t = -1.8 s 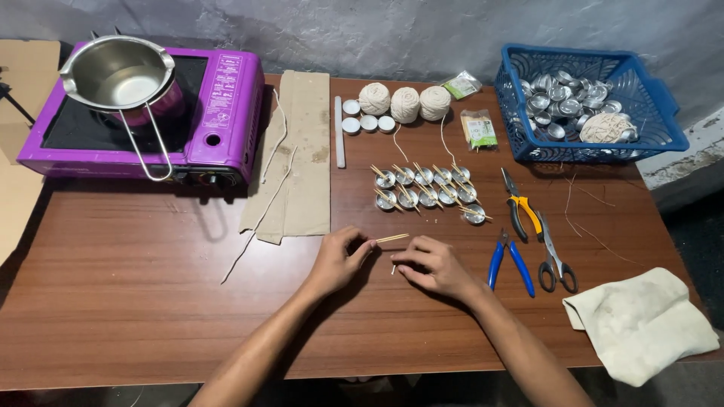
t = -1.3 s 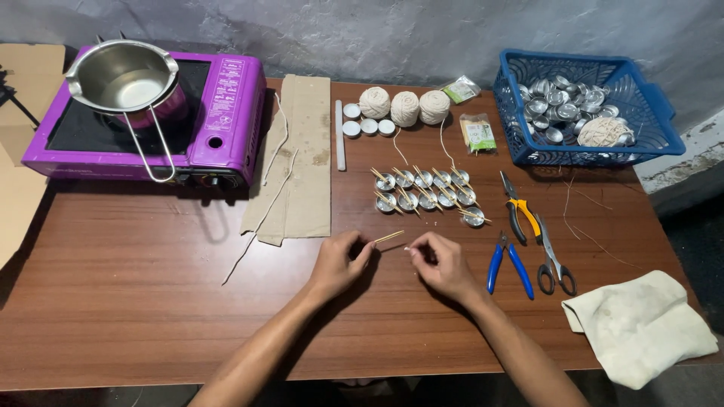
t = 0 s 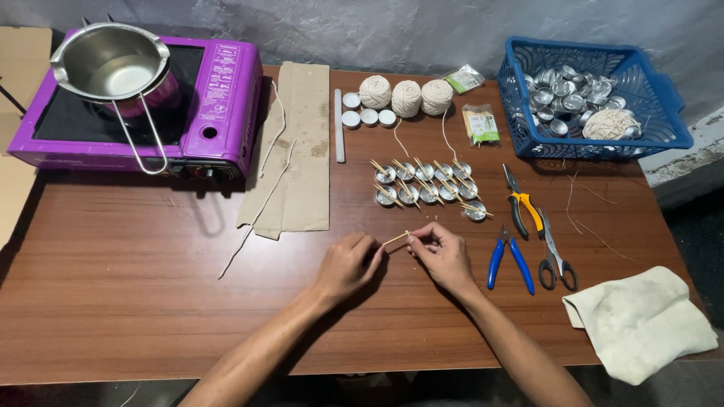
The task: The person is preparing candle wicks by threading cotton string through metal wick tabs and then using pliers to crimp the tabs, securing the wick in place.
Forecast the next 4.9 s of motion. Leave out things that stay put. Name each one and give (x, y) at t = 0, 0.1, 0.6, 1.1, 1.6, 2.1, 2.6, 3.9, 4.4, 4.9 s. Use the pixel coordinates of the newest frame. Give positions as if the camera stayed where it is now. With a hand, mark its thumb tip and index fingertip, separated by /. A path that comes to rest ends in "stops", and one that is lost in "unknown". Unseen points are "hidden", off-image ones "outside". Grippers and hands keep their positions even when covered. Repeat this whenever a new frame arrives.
pair of wooden toothpicks: (393, 241) (392, 241) (393, 242) (393, 243) (391, 243) (392, 250) (392, 253) (386, 248) (392, 251) (391, 256)
short white wick piece: (407, 234) (406, 234) (398, 239) (397, 240) (400, 242) hidden hidden (394, 250) (396, 254) (395, 259)
left hand: (382, 253)/(378, 251) (382, 253)/(377, 251) (382, 255)/(378, 253) (382, 255)/(379, 253) (376, 247)/(370, 250) (380, 249)/(376, 251) (381, 252)/(377, 253) (392, 258)/(393, 257) (392, 258)/(386, 257) (376, 272)/(380, 266)
right hand: (409, 240)/(410, 234) (408, 241)/(409, 235) (402, 246)/(401, 240) (401, 246)/(400, 239) (401, 247)/(398, 231) (402, 253)/(396, 247) (402, 254)/(396, 252) (395, 254)/(388, 244) (400, 255)/(393, 249) (399, 260)/(391, 257)

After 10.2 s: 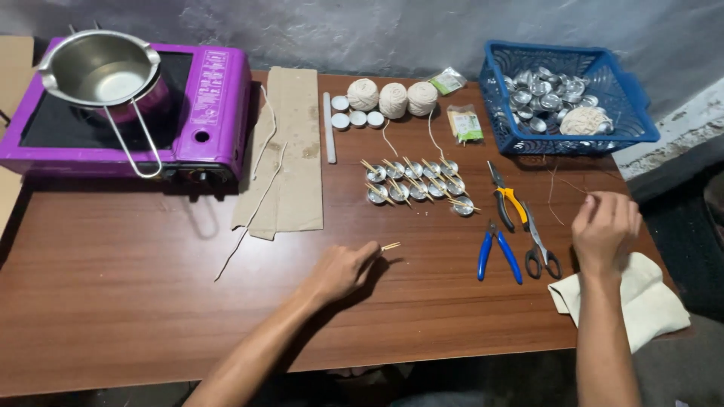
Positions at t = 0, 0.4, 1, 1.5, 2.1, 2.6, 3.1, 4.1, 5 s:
pair of wooden toothpicks: (386, 248) (383, 243) (387, 249) (387, 251) (392, 256) stops
short white wick piece: (384, 249) (381, 245) (386, 250) (386, 252) (389, 257) (389, 257) (389, 258) (390, 259) (394, 262)
thin tan string: (586, 193) (526, 242) (429, 320) (421, 317) (407, 318) (412, 313) (424, 307) (444, 308) (447, 310)
left hand: (383, 259)/(373, 263) (375, 261)/(374, 260) (377, 262)/(377, 261) (376, 264)/(376, 264) (377, 268)/(383, 266) (380, 264)/(381, 264) (383, 262)/(378, 267) (381, 263)/(386, 260) (382, 270)/(390, 265)
right hand: (594, 198)/(595, 197) (478, 228)/(475, 227) (394, 256)/(387, 247) (390, 256)/(383, 244) (392, 264)/(387, 248) (392, 263)/(388, 255) (397, 262)/(390, 254) stops

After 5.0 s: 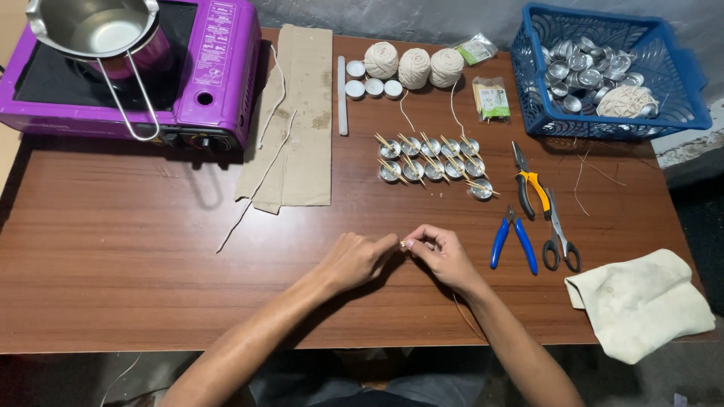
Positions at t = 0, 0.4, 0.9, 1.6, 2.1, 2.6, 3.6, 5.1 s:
left hand: (390, 253)/(398, 248) (391, 253)/(401, 252) (391, 253)/(395, 250) (392, 248)/(393, 247) (388, 251)/(396, 243) (395, 243)/(390, 251) (395, 245)/(384, 260) (393, 244)/(384, 258)

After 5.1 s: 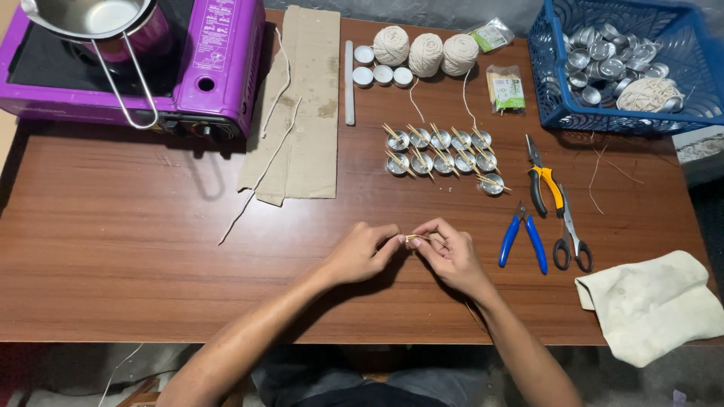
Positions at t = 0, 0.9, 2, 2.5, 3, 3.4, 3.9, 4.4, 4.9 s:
right hand: (415, 243)/(413, 236) (416, 249)/(416, 250) (418, 243)/(422, 248) (414, 246)/(416, 249) (415, 243)/(414, 239) (419, 240)/(414, 236) (423, 247)/(417, 239) (417, 242)/(410, 231) (413, 242)/(411, 241)

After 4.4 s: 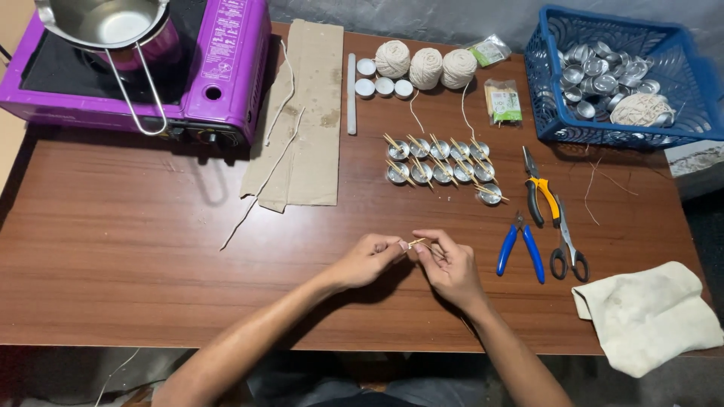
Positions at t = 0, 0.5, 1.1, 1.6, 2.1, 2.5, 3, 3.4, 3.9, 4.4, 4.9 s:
pair of wooden toothpicks: (413, 242) (410, 243) (409, 243) (409, 245) (409, 248) (400, 234) (399, 237) (399, 233) (402, 235) (404, 242) (402, 244)
short white wick piece: (409, 245) (407, 246) (408, 248) (410, 250) (409, 252) (396, 237) hidden hidden hidden hidden hidden
thin tan string: hidden (462, 314) hidden hidden hidden (443, 312) (437, 297) (433, 286) (428, 273) (387, 292) (382, 293)
left hand: (403, 246)/(393, 262) (397, 259)/(395, 256) (400, 259)/(395, 258) (402, 257)/(396, 262) (402, 258)/(394, 266) (394, 239)/(384, 258) (394, 237)/(382, 250) (393, 234)/(381, 246) (394, 237)/(381, 251) (397, 242)/(383, 254) (396, 245)/(381, 255)
right hand: (419, 249)/(412, 238) (415, 249)/(412, 248) (414, 248)/(412, 238) (416, 247)/(412, 243) (417, 249)/(414, 244) (419, 248)/(409, 237) (406, 253)/(405, 255) (410, 259)/(404, 250) (408, 243)/(405, 224) (403, 247)/(401, 237) (403, 250)/(401, 240)

